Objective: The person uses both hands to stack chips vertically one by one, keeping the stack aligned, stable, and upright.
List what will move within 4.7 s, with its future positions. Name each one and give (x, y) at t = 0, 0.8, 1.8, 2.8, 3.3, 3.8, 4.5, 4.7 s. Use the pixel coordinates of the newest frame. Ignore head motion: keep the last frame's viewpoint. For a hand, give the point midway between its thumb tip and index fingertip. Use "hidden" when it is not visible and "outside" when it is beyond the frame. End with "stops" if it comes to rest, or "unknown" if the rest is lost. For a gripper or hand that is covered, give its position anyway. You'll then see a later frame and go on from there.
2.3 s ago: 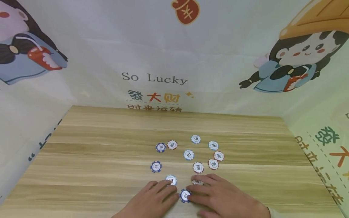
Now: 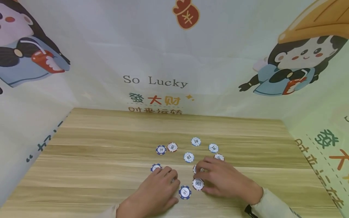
red and white 100 poker chip: (198, 185) (198, 188) (188, 191) (185, 193) stops
right hand: (192, 178) (193, 181) (183, 184) (181, 185) (185, 177) (191, 168) stops

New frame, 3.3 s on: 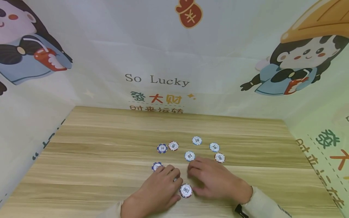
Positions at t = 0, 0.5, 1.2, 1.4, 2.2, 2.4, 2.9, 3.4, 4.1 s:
red and white 100 poker chip: hidden (199, 170) (199, 169) (199, 168) (199, 173) (198, 175) (193, 181) (189, 188) (186, 190)
right hand: (186, 176) (192, 166) (194, 164) (194, 165) (194, 169) (193, 170) (188, 175) (184, 182) (182, 183)

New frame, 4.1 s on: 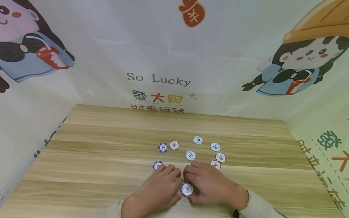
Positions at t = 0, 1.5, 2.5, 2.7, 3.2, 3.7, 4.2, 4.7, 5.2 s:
red and white 100 poker chip: (215, 165) (215, 165) (215, 165) (213, 167) (209, 171) (204, 177) (198, 181) (191, 185) (188, 188)
right hand: (183, 183) (202, 165) (208, 162) (207, 164) (201, 167) (197, 172) (192, 176) (185, 181) (182, 183)

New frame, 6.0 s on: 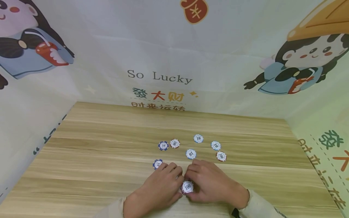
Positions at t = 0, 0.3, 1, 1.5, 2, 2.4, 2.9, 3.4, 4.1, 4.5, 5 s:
red and white 100 poker chip: (221, 156) (221, 156) (221, 156) (221, 156) (221, 156) (222, 156) (222, 156) (221, 158) (213, 163) (207, 167) (201, 173)
right hand: (181, 181) (185, 180) (186, 179) (197, 170) (208, 156) (213, 153) (214, 154) (214, 155) (205, 160) (200, 164) (195, 169)

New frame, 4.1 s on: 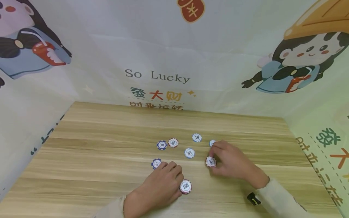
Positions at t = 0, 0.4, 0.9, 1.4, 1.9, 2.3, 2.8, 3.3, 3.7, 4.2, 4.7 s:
red and white 100 poker chip: (211, 162) (206, 166) (200, 172) (193, 179) (187, 184) stops
left hand: (177, 178) (176, 177) (176, 177) (176, 178) (175, 179) (175, 179) (175, 179) (175, 179) (175, 179) (172, 177) (169, 173)
right hand: (203, 159) (199, 163) (193, 168) (187, 174) (182, 179) (180, 180) (180, 181) (180, 181) (182, 181) (185, 179) (185, 179)

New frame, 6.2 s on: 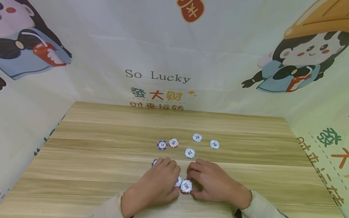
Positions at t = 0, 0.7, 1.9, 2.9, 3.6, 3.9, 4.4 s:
light blue 10 poker chip: (178, 181) (184, 184) (187, 185) stops
left hand: (172, 175) (179, 177) (182, 177) (170, 168) (157, 159) stops

